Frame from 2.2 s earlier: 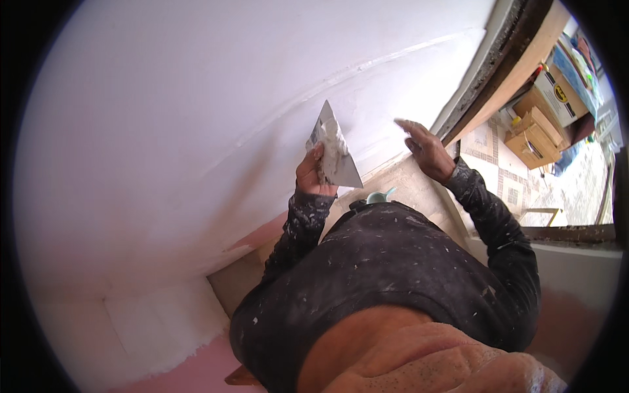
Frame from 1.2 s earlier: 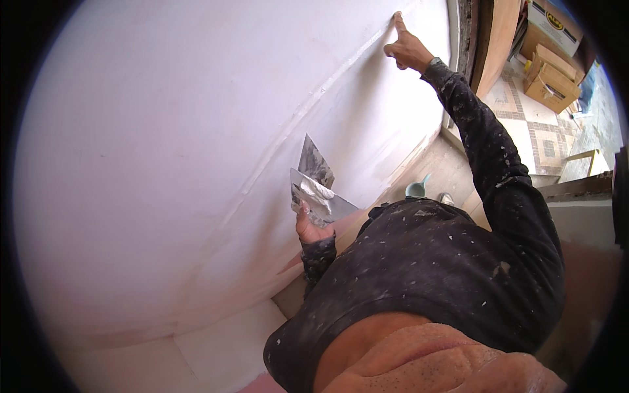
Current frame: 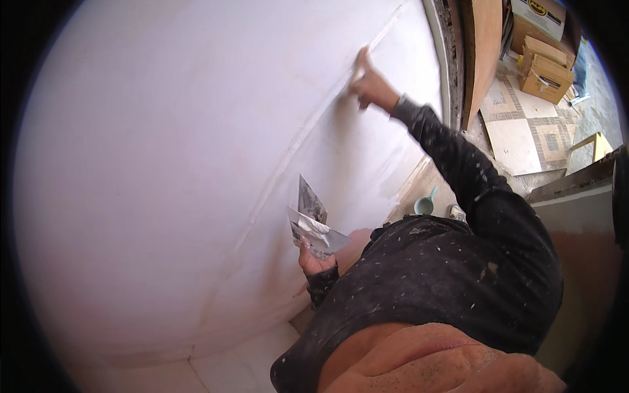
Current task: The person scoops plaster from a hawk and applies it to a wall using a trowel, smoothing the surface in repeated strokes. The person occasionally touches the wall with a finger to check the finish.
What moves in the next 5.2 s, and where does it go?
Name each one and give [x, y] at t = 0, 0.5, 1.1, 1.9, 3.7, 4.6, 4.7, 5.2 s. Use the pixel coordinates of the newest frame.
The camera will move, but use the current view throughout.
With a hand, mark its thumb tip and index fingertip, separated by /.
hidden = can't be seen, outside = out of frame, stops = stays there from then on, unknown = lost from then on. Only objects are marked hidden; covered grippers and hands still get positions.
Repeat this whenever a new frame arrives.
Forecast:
left hand: [302, 239]/[303, 222] [301, 243]/[302, 226] [302, 245]/[301, 228] [301, 243]/[303, 224] [301, 251]/[302, 230] [300, 246]/[303, 226] stops
right hand: [353, 89]/[356, 54] [358, 78]/[370, 49] [348, 105]/[354, 72] [318, 137]/[327, 91] [351, 87]/[366, 57] [306, 176]/[309, 125] [312, 175]/[298, 145] [354, 78]/[366, 45]

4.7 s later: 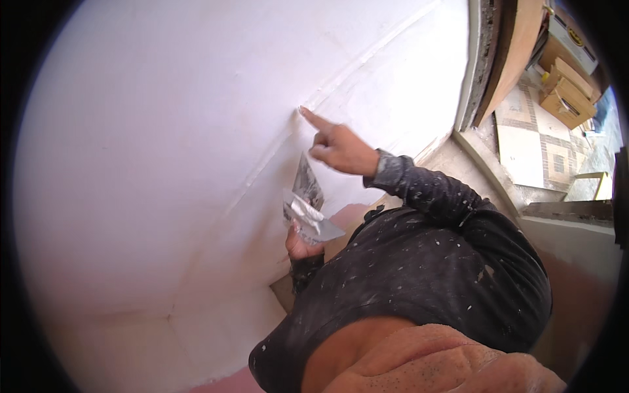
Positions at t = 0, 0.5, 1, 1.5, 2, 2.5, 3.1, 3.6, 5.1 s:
metal scraper with plaster lump (hawk): [310, 217] [310, 217] [313, 219] [314, 216] [313, 219] [330, 180] [310, 214] [336, 180] [316, 200]
dark mottled metal scraper (trowel): [308, 184] [310, 184] [309, 185] [313, 182] [309, 186] [342, 134] [314, 178] [349, 140] [376, 71]
left hand: [291, 224]/[298, 203] [295, 223]/[300, 202] [294, 223]/[298, 203] [298, 221]/[303, 201] [294, 223]/[298, 202] [312, 176]/[318, 156] [295, 215]/[296, 194] [321, 179]/[330, 161] [300, 203]/[307, 182]
right hand: [316, 152]/[305, 116] [381, 55]/[401, 23] [313, 123]/[340, 74] [392, 36]/[392, 28] [346, 135]/[326, 94] [360, 180]/[353, 158] [341, 136]/[333, 85] [345, 198]/[331, 165] [380, 96]/[377, 74]

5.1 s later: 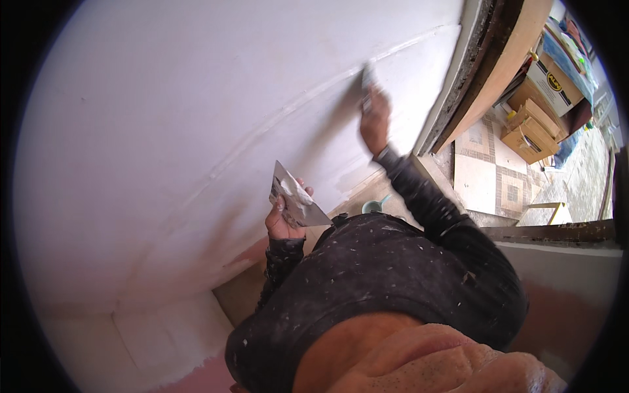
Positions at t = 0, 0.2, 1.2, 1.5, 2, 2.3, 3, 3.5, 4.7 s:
metal scraper with plaster lump (hawk): [294, 198] [292, 201] [287, 212] [290, 219] [287, 216] [281, 225] [286, 218] [304, 206] [280, 216]
dark mottled metal scraper (trowel): [368, 83] [344, 137] [334, 139] [329, 93] [329, 72] [333, 71] [326, 130] [317, 156] [275, 178]
left hand: [277, 200]/[286, 179] [275, 203]/[279, 184] [272, 216]/[268, 201] [274, 219]/[273, 204] [273, 216]/[275, 204] [267, 221]/[270, 211] [276, 216]/[278, 203] [289, 209]/[295, 191] [268, 223]/[269, 200]
right hand: [366, 106]/[369, 85] [360, 147]/[353, 130] [348, 142]/[339, 151] [339, 98]/[327, 96] [328, 65]/[325, 69] [327, 60]/[327, 65] [329, 147]/[322, 139] [328, 172]/[316, 165] [327, 132]/[326, 104]

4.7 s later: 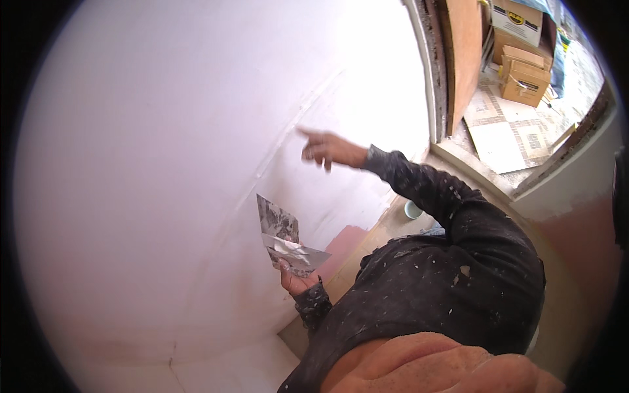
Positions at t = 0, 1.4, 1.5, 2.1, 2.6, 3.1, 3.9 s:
metal scraper with plaster lump (hawk): [293, 255] [372, 193] [356, 180] [348, 164] [257, 230] [264, 261] [277, 262]
dark mottled metal scraper (trowel): [277, 220] [343, 106] [375, 65] [422, 166] [365, 18] [356, 16] [380, 22]
left hand: [281, 266]/[279, 243] [321, 176]/[345, 154] [308, 172]/[330, 155] [333, 191]/[320, 152] [226, 244]/[225, 217] [235, 272]/[234, 245] [245, 269]/[251, 243]
right hand: [307, 158]/[302, 132] [381, 133]/[371, 129] [409, 84]/[383, 75] [469, 170]/[421, 183] [394, 27]/[364, 7] [387, 26]/[355, 2] [393, 36]/[383, 21]

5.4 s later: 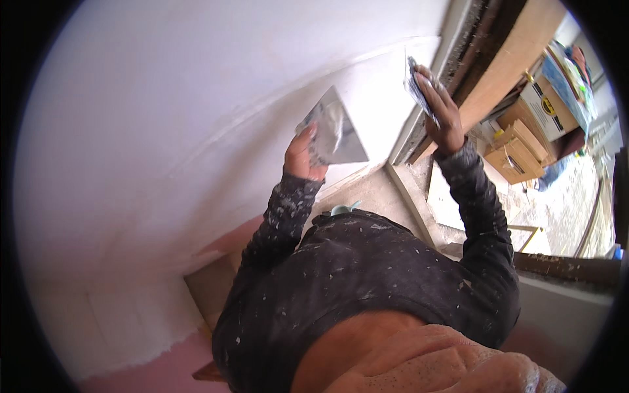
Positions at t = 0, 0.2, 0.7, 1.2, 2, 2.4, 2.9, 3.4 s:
metal scraper with plaster lump (hawk): [333, 133] [326, 145] [341, 115] [339, 121] [311, 141] [355, 146] [323, 150] [309, 160]
dark mottled metal scraper (trowel): [417, 86] [432, 72] [382, 112] [392, 156] [428, 53] [395, 92] [337, 108] [319, 115]
left hand: [312, 126]/[323, 114] [309, 136]/[315, 122] [316, 106]/[328, 95] [330, 143]/[330, 108] [290, 132]/[298, 117] [330, 133]/[344, 120] [302, 145]/[312, 126] [289, 153]/[292, 134]
right hand: [424, 103]/[413, 77] [437, 83]/[433, 60] [397, 123]/[374, 102] [418, 163]/[388, 158] [449, 69]/[437, 48] [398, 112]/[388, 102] [441, 65]/[450, 38] [436, 52]/[445, 34]

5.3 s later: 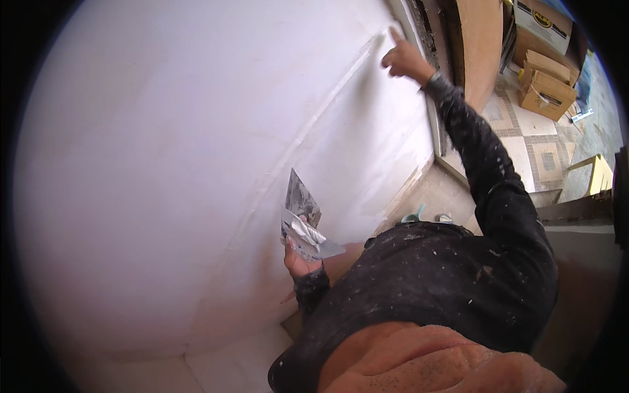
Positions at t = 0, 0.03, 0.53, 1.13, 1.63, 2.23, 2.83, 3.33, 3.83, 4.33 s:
metal scraper with plaster lump (hawk): [308, 237] [307, 234] [307, 240] [307, 240] [306, 239] [310, 238] [314, 240] [314, 237] [328, 214] [325, 212]
dark mottled metal scraper (trowel): [301, 199] [300, 196] [299, 204] [298, 203] [300, 203] [305, 201] [306, 202] [310, 200] [338, 171] [327, 166]
left hand: [288, 237]/[290, 216] [288, 234]/[290, 214] [288, 244]/[289, 223] [287, 242]/[288, 223] [289, 242]/[289, 222] [291, 243]/[296, 219] [293, 245]/[300, 223] [292, 240]/[301, 219] [307, 207]/[322, 190] [304, 206]/[314, 187]
right hand: [381, 68]/[375, 42] [390, 51]/[386, 29] [355, 95]/[359, 59] [356, 96]/[351, 62] [377, 62]/[378, 42] [389, 43]/[390, 16] [394, 44]/[396, 26] [366, 49]/[376, 74] [341, 233]/[308, 202] [401, 79]/[410, 47]

